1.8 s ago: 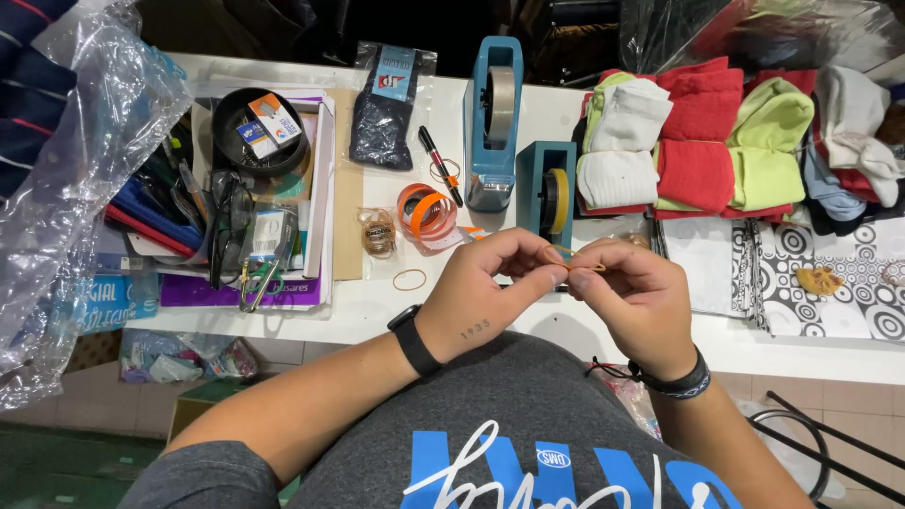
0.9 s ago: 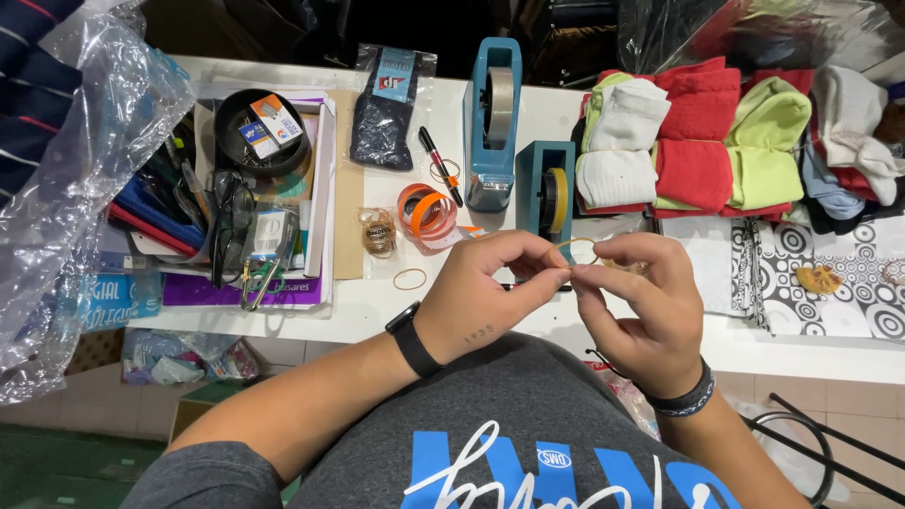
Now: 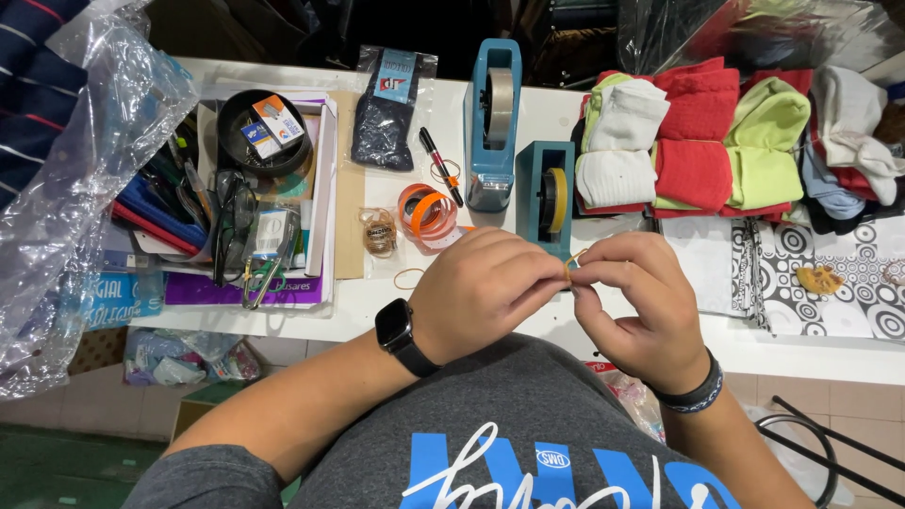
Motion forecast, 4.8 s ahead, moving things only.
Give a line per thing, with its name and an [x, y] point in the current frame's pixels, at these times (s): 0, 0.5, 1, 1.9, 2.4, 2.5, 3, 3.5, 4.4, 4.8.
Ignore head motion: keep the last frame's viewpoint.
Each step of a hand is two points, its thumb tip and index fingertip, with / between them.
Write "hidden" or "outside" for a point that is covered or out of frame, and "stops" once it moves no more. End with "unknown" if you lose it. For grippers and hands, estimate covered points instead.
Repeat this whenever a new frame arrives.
tan rubber band with small orange label: [573, 266] [579, 281] [589, 303] [568, 315] [572, 321] [571, 321] [564, 319] [563, 316] [554, 309] [557, 305]
left hand: [559, 276]/[567, 269] [571, 286]/[567, 283] [559, 306]/[573, 302] [559, 300]/[559, 302] [561, 308]/[564, 309] [561, 308]/[566, 309] [559, 301]/[559, 303] [560, 296]/[559, 298] [554, 287]/[551, 290] [555, 284]/[558, 283]
right hand: [581, 275]/[571, 276] [590, 289]/[584, 297] [578, 304]/[589, 310] [607, 295]/[596, 272] [574, 302]/[567, 295] [572, 301]/[568, 296] [577, 297]/[574, 293] [572, 290]/[569, 283] [563, 293]/[558, 286] [568, 286]/[562, 279]

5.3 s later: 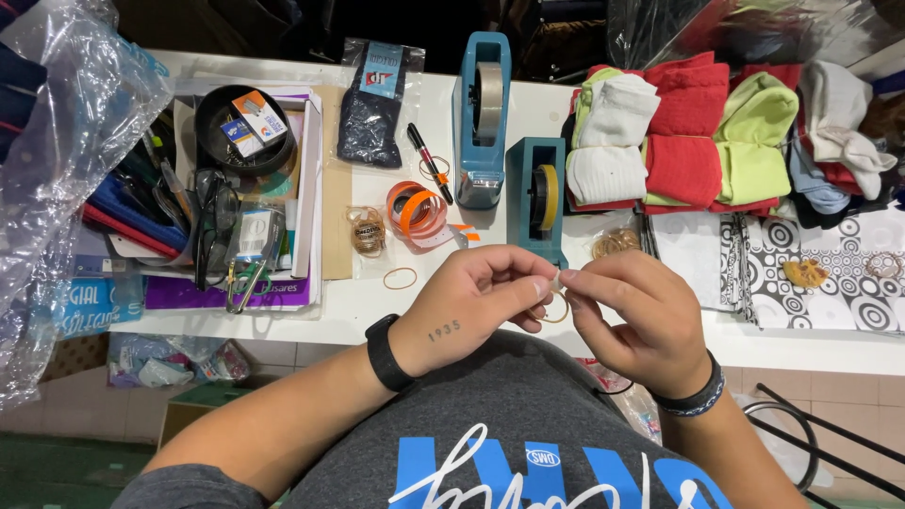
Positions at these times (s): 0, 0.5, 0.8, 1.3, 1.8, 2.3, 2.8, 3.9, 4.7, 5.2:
tan rubber band with small orange label: [553, 304] [557, 315] [559, 320] [552, 326] [539, 320] [550, 309] [545, 301] [563, 301] [561, 302] [569, 293]
left hand: [544, 287]/[556, 280] [548, 291]/[560, 289] [548, 297]/[561, 294] [547, 304]/[562, 300] [547, 294]/[564, 284] [551, 305]/[575, 281] [540, 290]/[539, 282] [555, 303]/[555, 303] [555, 294]/[557, 294] [553, 286]/[557, 288]
right hand: [574, 287]/[562, 279] [577, 292]/[568, 289] [573, 297]/[571, 278] [571, 298]/[559, 301] [570, 298]/[558, 311] [569, 301]/[566, 308] [571, 309]/[564, 319] [552, 322]/[558, 269] [545, 312]/[559, 312] [544, 307]/[543, 301]

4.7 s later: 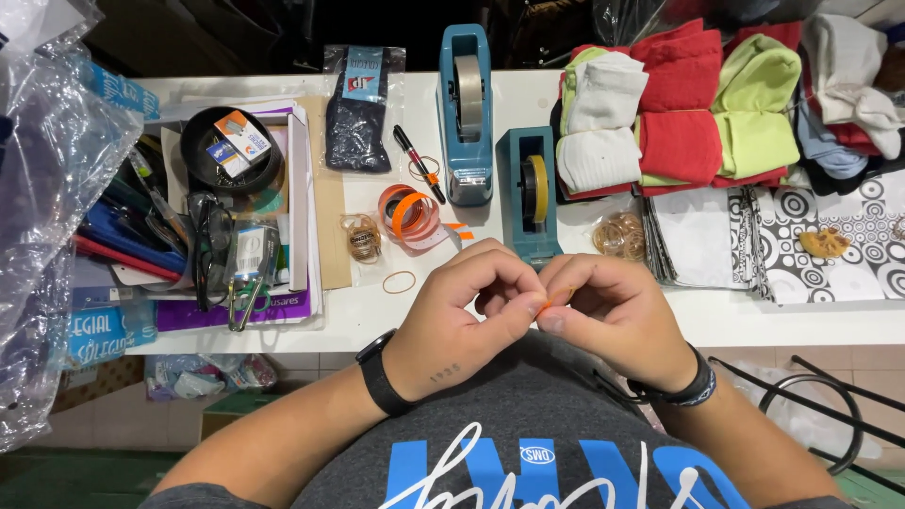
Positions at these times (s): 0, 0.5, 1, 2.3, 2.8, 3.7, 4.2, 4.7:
tan rubber band with small orange label: [547, 305] [555, 295] [545, 302] [584, 298] [582, 278] [581, 262] [586, 260] [587, 250]
left hand: [538, 298]/[540, 298] [534, 291]/[539, 293] [531, 297]/[528, 298] [529, 302]/[527, 308] [538, 291]/[543, 287] [545, 286]/[551, 269] [539, 278]/[546, 279] [542, 272]/[550, 267]
right hand: [532, 315]/[547, 314] [532, 311]/[531, 304] [535, 309]/[544, 304] [565, 315]/[577, 316] [570, 298]/[577, 292] [573, 280]/[579, 277] [566, 276]/[589, 269] [565, 265]/[593, 245]

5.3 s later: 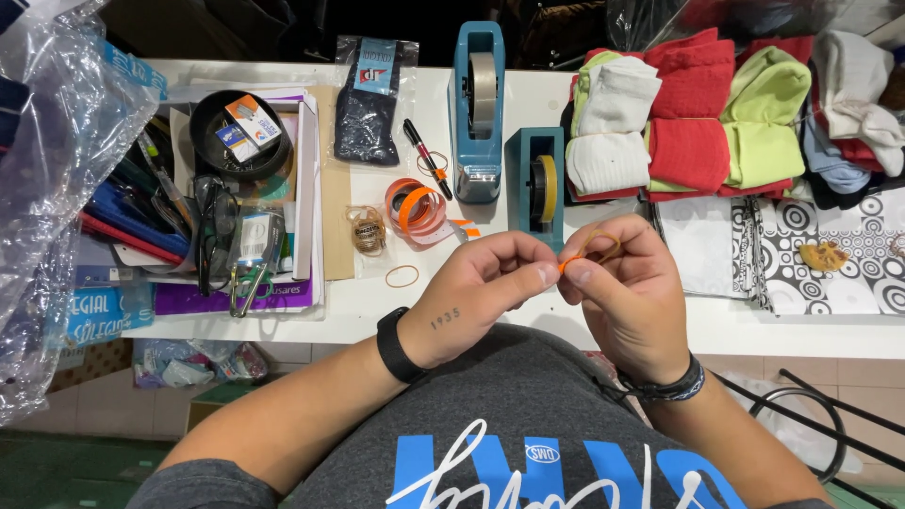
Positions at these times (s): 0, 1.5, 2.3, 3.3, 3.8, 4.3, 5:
tan rubber band with small orange label: [594, 249] [586, 273] [592, 274] [596, 266] [588, 262] [586, 263] [581, 287]
right hand: [572, 263]/[599, 247] [561, 285]/[590, 266] [572, 291]/[603, 277] [574, 281]/[607, 269] [570, 281]/[596, 265] [561, 278]/[591, 266] [565, 281]/[578, 283]

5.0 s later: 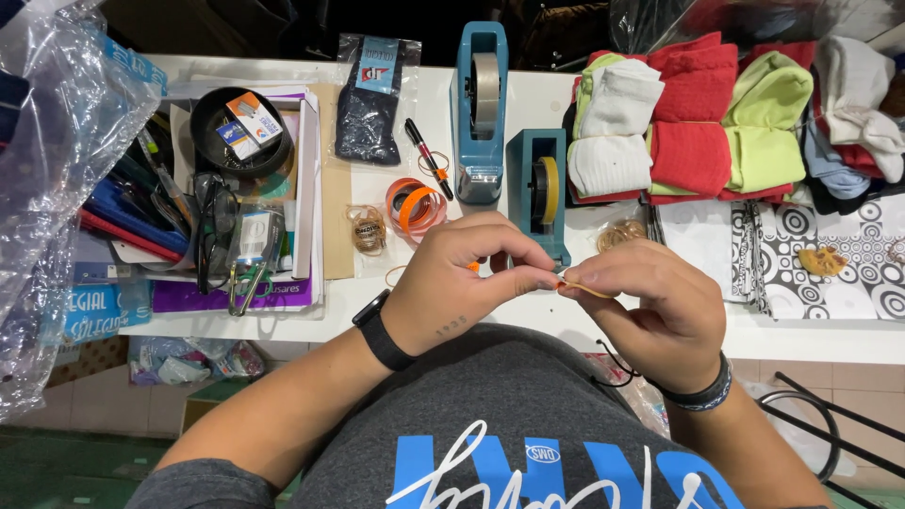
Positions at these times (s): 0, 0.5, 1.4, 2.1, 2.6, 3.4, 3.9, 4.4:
tan rubber band with small orange label: [583, 288] [596, 304] [578, 268] [561, 297] [537, 272] [545, 303] [550, 307] [552, 294]
left hand: [551, 274]/[556, 262] [550, 273]/[553, 267] [545, 262]/[553, 249] [558, 295]/[563, 295] [541, 278]/[545, 277] [545, 295]/[534, 296] [552, 290]/[550, 296] [561, 280]/[568, 288]
right hand: [567, 281]/[580, 284] [578, 286]/[590, 308] [569, 298]/[579, 271] [574, 284]/[555, 274] [584, 280]/[562, 273] [570, 289]/[563, 278] [576, 276]/[570, 276] [576, 273]/[580, 268]

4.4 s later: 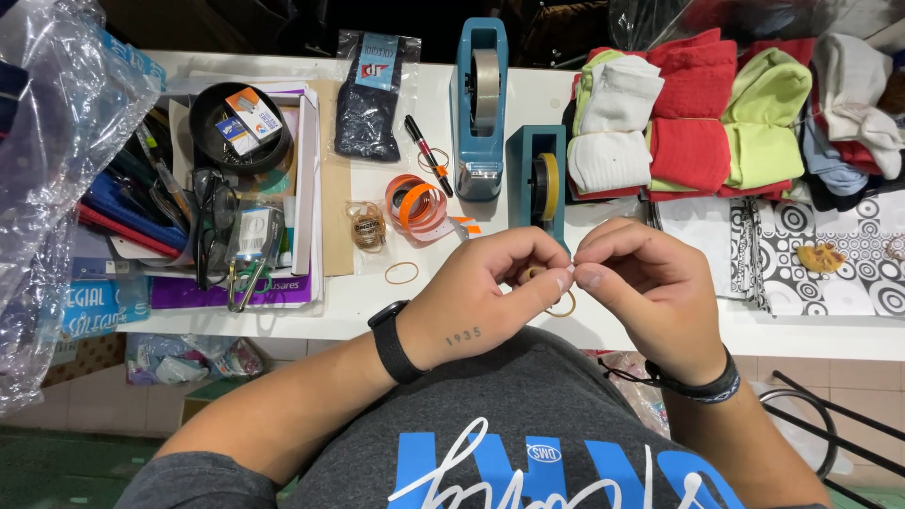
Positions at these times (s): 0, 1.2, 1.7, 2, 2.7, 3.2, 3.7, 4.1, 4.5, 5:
tan rubber band with small orange label: [553, 290] [558, 297] [564, 286] [562, 284] [570, 296] [584, 301] [567, 296] [569, 290] stops
left hand: [562, 276]/[569, 283] [568, 276]/[564, 285] [565, 277]/[581, 265] [555, 273]/[577, 268] [554, 273]/[579, 272] [575, 292]/[586, 283] [564, 279]/[564, 283] [561, 278]/[567, 277] [562, 277]/[572, 270] [560, 275]/[572, 265]
right hand: [577, 269]/[580, 264] [573, 286]/[580, 272] [583, 277]/[580, 253] [592, 268]/[576, 248] [624, 269]/[599, 246] [586, 268]/[588, 280] [591, 255]/[575, 276] [581, 250]/[585, 276] [581, 252]/[585, 277] [576, 261]/[586, 291]

